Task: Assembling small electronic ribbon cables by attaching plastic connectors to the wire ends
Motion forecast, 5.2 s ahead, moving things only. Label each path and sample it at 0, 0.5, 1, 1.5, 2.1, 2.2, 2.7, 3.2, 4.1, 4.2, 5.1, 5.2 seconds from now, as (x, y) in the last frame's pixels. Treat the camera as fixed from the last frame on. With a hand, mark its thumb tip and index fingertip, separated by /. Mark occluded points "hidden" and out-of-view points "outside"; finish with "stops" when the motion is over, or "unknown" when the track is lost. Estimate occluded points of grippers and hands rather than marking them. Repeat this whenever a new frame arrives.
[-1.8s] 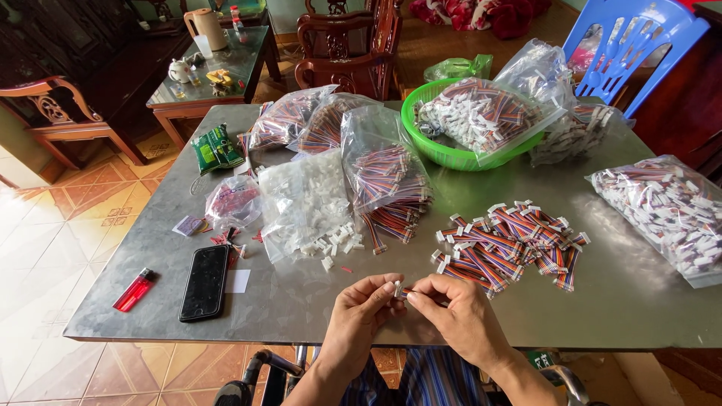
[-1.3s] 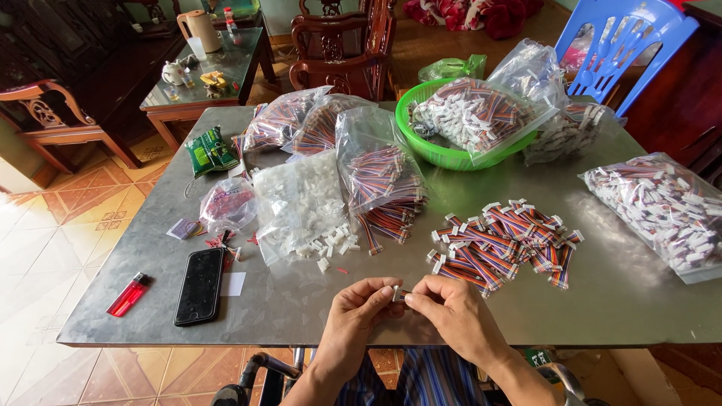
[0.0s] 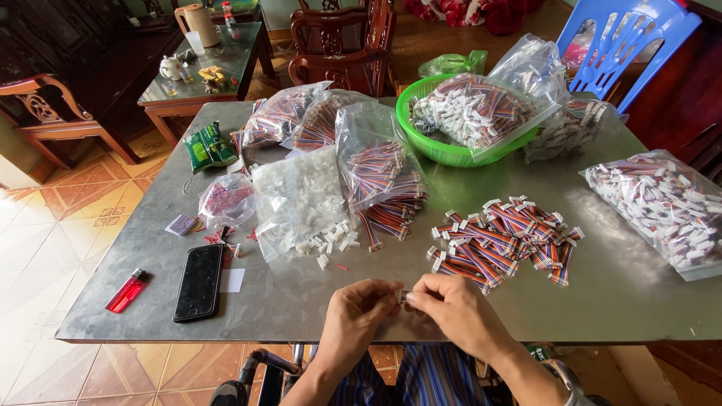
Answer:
multicolored ribbon cable: (410, 297) (410, 297) (407, 296) (404, 295) (407, 292) (406, 292) (459, 264) (464, 258) (474, 264) stops
small white plastic connector: (400, 295) (399, 295) (399, 295) (398, 293) (420, 270) (423, 267) (437, 252) (443, 252) hidden hidden hidden hidden
multicolored ribbon cable: (369, 232) (369, 232) (369, 232) (369, 232) (369, 232) (369, 232) (364, 221) (365, 239) (412, 276) (411, 274) (412, 304) (408, 314)
left hand: (396, 296)/(404, 288) (395, 296)/(403, 287) (395, 295)/(404, 288) (393, 286)/(398, 301) (393, 282)/(393, 301) (396, 284)/(398, 302) (384, 249)/(378, 247) (367, 261)/(354, 254) (402, 303)/(408, 312) (402, 300)/(407, 311) (399, 299)/(400, 296) (406, 293)/(403, 292)
right hand: (409, 297)/(418, 316) (408, 302)/(415, 312) (407, 296)/(410, 309) (402, 294)/(400, 306) (400, 298)/(406, 311) (401, 296)/(402, 307) (460, 269)/(468, 265) (451, 254)/(456, 260) (399, 295)/(401, 302) (400, 293)/(403, 301) (403, 294)/(405, 300) (399, 300)/(402, 309)

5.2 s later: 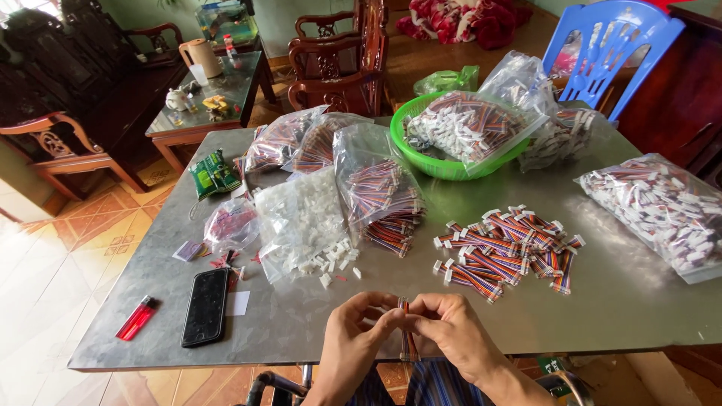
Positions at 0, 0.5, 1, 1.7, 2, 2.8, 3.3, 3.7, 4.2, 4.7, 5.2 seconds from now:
multicolored ribbon cable: (406, 332) (410, 343) (420, 352) (424, 300) (420, 300) (405, 311) stops
small white plastic connector: (357, 273) (357, 273) (357, 273) (357, 273) (365, 281) (393, 306) (397, 310) stops
left hand: (403, 311)/(401, 310) (406, 314)/(396, 321) (409, 317)/(401, 323) (362, 282)/(363, 262) (364, 280)/(364, 281) (390, 305)/(396, 299) (392, 307)/(400, 304) (398, 316)/(403, 309) (395, 312)/(400, 307) stops
right hand: (397, 317)/(401, 327) (396, 321)/(410, 338) (402, 331)/(419, 344) (416, 298)/(419, 310) (414, 301)/(423, 316) (406, 313)/(408, 324) (408, 315)/(418, 332) (411, 320)/(414, 333) (409, 312)/(411, 329) (404, 318)/(418, 329) (404, 319)/(409, 326)

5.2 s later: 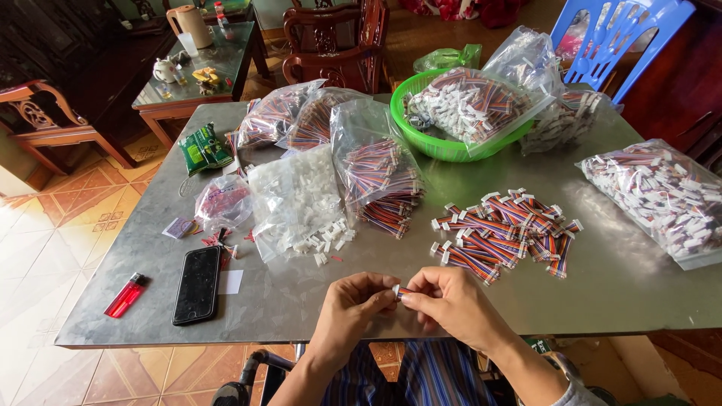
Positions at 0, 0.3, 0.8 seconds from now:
left hand: (393, 290)/(399, 287) (391, 293)/(399, 286) (387, 283)/(390, 300)

